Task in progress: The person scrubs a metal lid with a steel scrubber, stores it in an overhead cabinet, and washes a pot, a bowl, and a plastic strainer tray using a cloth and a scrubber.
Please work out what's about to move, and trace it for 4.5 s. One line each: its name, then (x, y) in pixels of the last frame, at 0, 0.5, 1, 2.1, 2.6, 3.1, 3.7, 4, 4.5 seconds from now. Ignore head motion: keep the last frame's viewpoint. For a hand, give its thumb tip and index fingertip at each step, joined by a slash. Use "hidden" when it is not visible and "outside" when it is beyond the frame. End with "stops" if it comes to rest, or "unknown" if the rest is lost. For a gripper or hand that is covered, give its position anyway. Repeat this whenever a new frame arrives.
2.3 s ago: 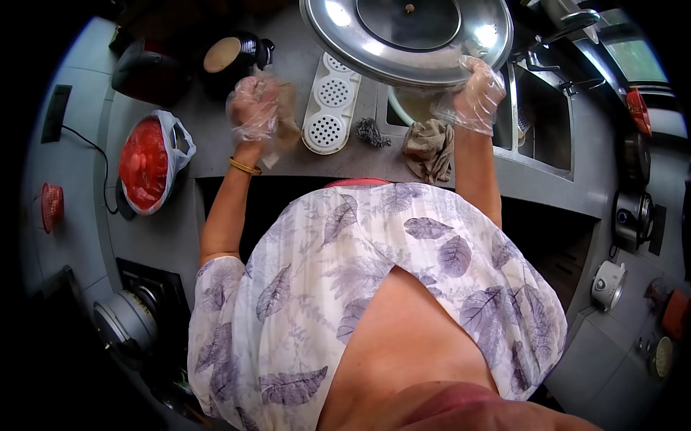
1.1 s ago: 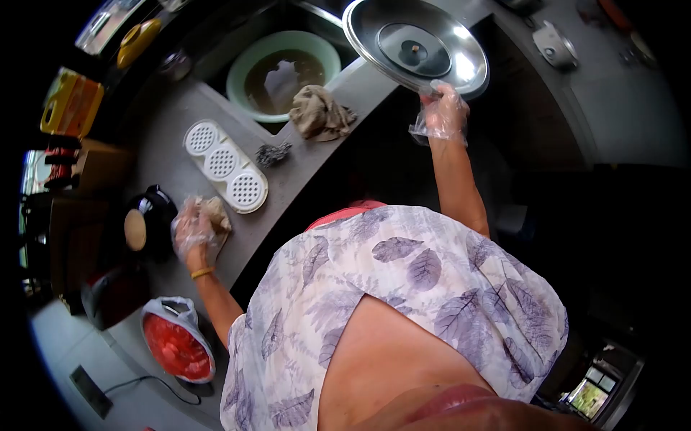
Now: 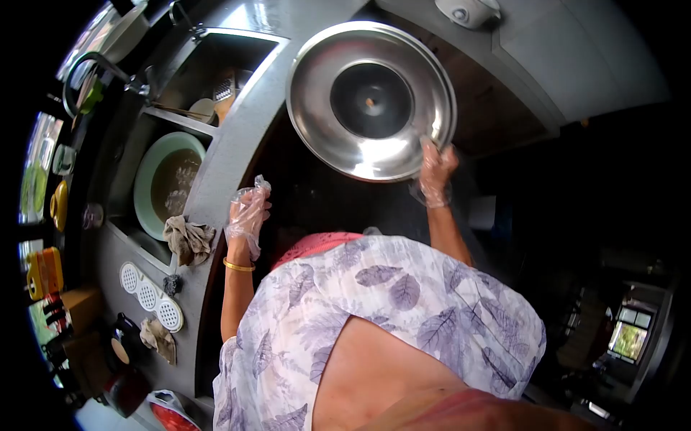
round metal pot lid: (371, 101) (265, 96) (223, 116) (227, 124) (236, 125) (249, 113) (259, 106) stops
steel wool scrubber: (172, 284) (172, 284) hidden (201, 173) (191, 158) (220, 159) (228, 165) (211, 167) (236, 168)
left hand: (263, 187)/(267, 190) (231, 213)/(237, 222) (170, 277)/(163, 280) (192, 178)/(184, 175) (194, 169)/(188, 166) (211, 164)/(204, 157) (214, 173)/(204, 166) (209, 165)/(208, 166) (235, 167)/(228, 165)
right hand: (427, 138)/(431, 147) (315, 116)/(314, 114) (257, 135)/(256, 132) (239, 172)/(240, 173) (240, 174)/(241, 174) (255, 165)/(255, 165) (262, 153)/(260, 153) (260, 153)/(259, 152) (262, 155)/(265, 156)

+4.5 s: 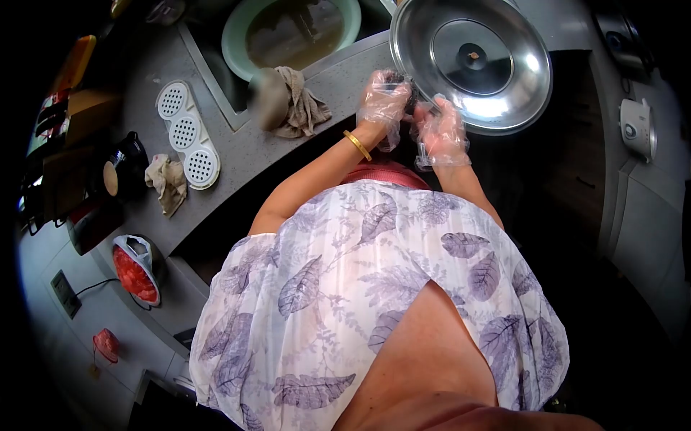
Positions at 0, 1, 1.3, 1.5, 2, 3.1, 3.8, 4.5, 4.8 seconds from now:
round metal pot lid: (471, 59) (467, 59) (473, 55) (472, 58) (477, 64) (471, 52) (459, 49) (459, 54) (466, 41)
steel wool scrubber: (402, 86) (385, 45) (400, 75) (394, 25) (407, 23) (387, 26) (401, 80) outside (383, 58)
left hand: (410, 86)/(397, 76) (393, 40)/(392, 49) (404, 47)/(400, 53) (400, 15)/(397, 25) (417, 13)/(410, 22) (391, 12)/(392, 21) (396, 56)/(390, 62) outside (388, 57)/(378, 60)
right hand: (437, 99)/(432, 99) (440, 102)/(436, 100) (460, 111)/(456, 110) (467, 117)/(462, 116) (495, 134)/(488, 132) (545, 74)/(535, 76) (519, 75)/(518, 69) (520, 72)/(521, 67) (518, 73)/(523, 74)

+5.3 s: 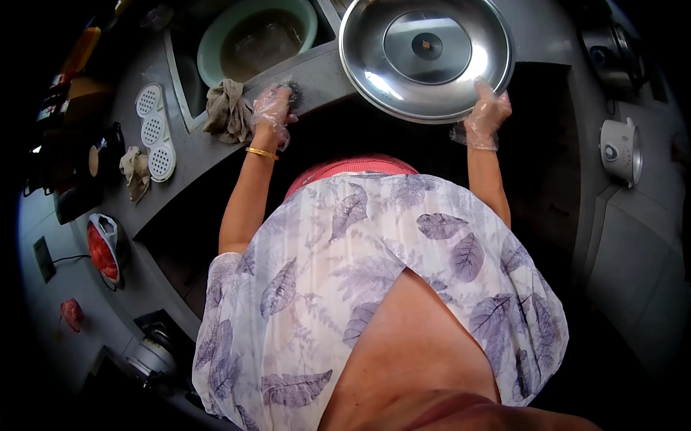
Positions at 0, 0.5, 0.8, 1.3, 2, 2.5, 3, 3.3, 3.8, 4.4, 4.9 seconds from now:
round metal pot lid: (426, 48) (449, 46) (502, 47) (524, 61) (514, 68) (426, 6) (96, 57) (69, 88) (70, 89) hidden (96, 54)
steel wool scrubber: (289, 95) (267, 89) (267, 89) (267, 89) (267, 89) (267, 89) (267, 89) (267, 89) hidden hidden hidden
left hand: (290, 87)/(284, 87) (280, 88)/(268, 75) (283, 100)/(271, 80) (282, 120)/(277, 98) (296, 188)/(285, 185) (209, 319)/(203, 323) outside unknown
right hand: (479, 81)/(485, 81) (503, 88)/(507, 84) (511, 102)/(489, 87) (485, 102)/(460, 85) (413, 96)/(370, 94) (360, 85)/(331, 80) (201, 42)/(194, 46) (150, 50)/(143, 53) (123, 52)/(126, 39) (132, 57)/(135, 31) (142, 38)/(144, 30)

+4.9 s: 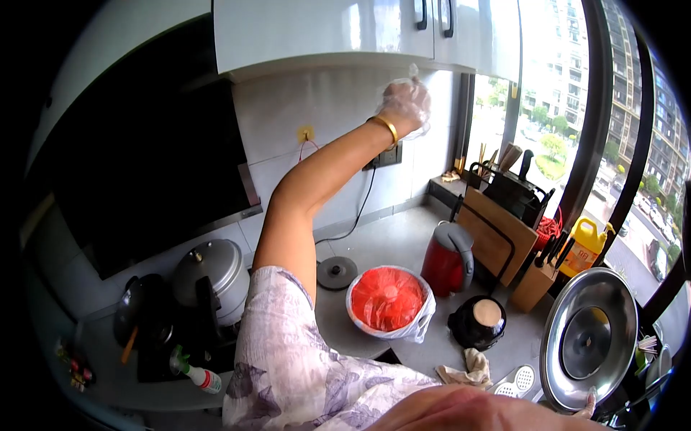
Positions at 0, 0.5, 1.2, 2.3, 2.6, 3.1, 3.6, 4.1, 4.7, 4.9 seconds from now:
round metal pot lid: (588, 340) (577, 350) (582, 399) (569, 343) (612, 244) (462, 23) outside (341, 12) (370, 41) (376, 39)
white cabinet door with black handle: (324, 29) (324, 29) outside hidden hidden (132, 31) hidden (123, 31) (141, 27) (132, 29)
left hand: (423, 103)/(409, 71) (431, 85)/(423, 67) (432, 24)/(416, 16) unknown
right hand: (590, 407)/(590, 393) (578, 408)/(581, 400) outside (597, 384)/(595, 373) (645, 300)/(653, 278) outside outside (360, 9)/outside (374, 29)/(372, 24) (382, 31)/(382, 25)

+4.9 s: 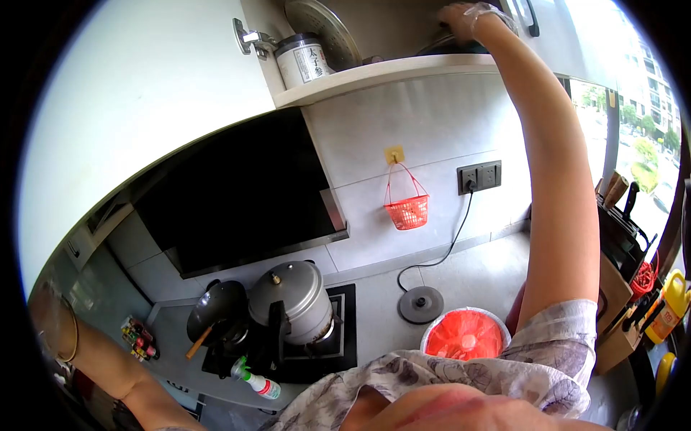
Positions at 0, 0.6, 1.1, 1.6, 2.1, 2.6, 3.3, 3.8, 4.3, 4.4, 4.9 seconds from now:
white cabinet door with black handle: (135, 97) (273, 58) outside outside outside outside outside outside outside outside outside
left hand: (63, 167)/(82, 148) (56, 149)/(103, 111) (72, 335)/(121, 274) outside/(211, 400) outside outside (523, 92)/(510, 71) (495, 66)/(494, 60) (500, 64)/(502, 61) (503, 63)/(505, 60) (483, 50)/(489, 45)
right hand: (453, 34)/(452, 26) (291, 312)/(241, 279) (319, 231)/(319, 210) outside unknown

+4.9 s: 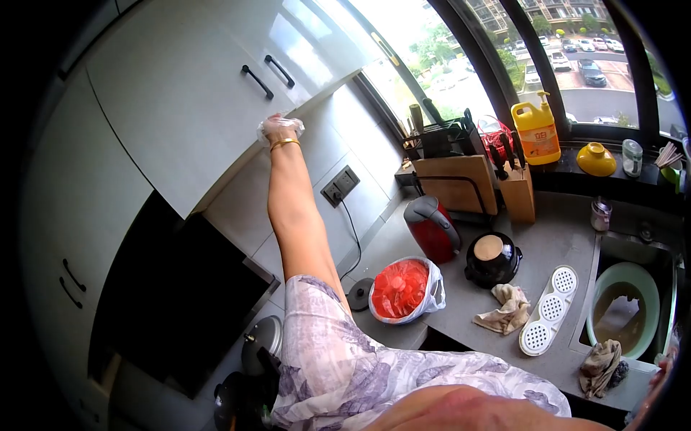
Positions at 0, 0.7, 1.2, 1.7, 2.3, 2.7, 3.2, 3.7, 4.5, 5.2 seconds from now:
light beige cloth: (505, 310) (505, 310) (505, 310) (505, 310) (505, 310) (506, 308) (471, 316) (351, 410) (73, 302) (65, 276)
white cabinet door with black handle: (178, 102) (177, 129) hidden hidden hidden hidden hidden (118, 268) (82, 280) (59, 233)
left hand: (271, 116)/(275, 110) (269, 126)/(270, 115) (174, 222)/(183, 226) (259, 326)/(273, 319) (385, 361)/(408, 344) (502, 316)/(495, 298) (453, 321)/(459, 309) (314, 428)/(304, 403) unknown

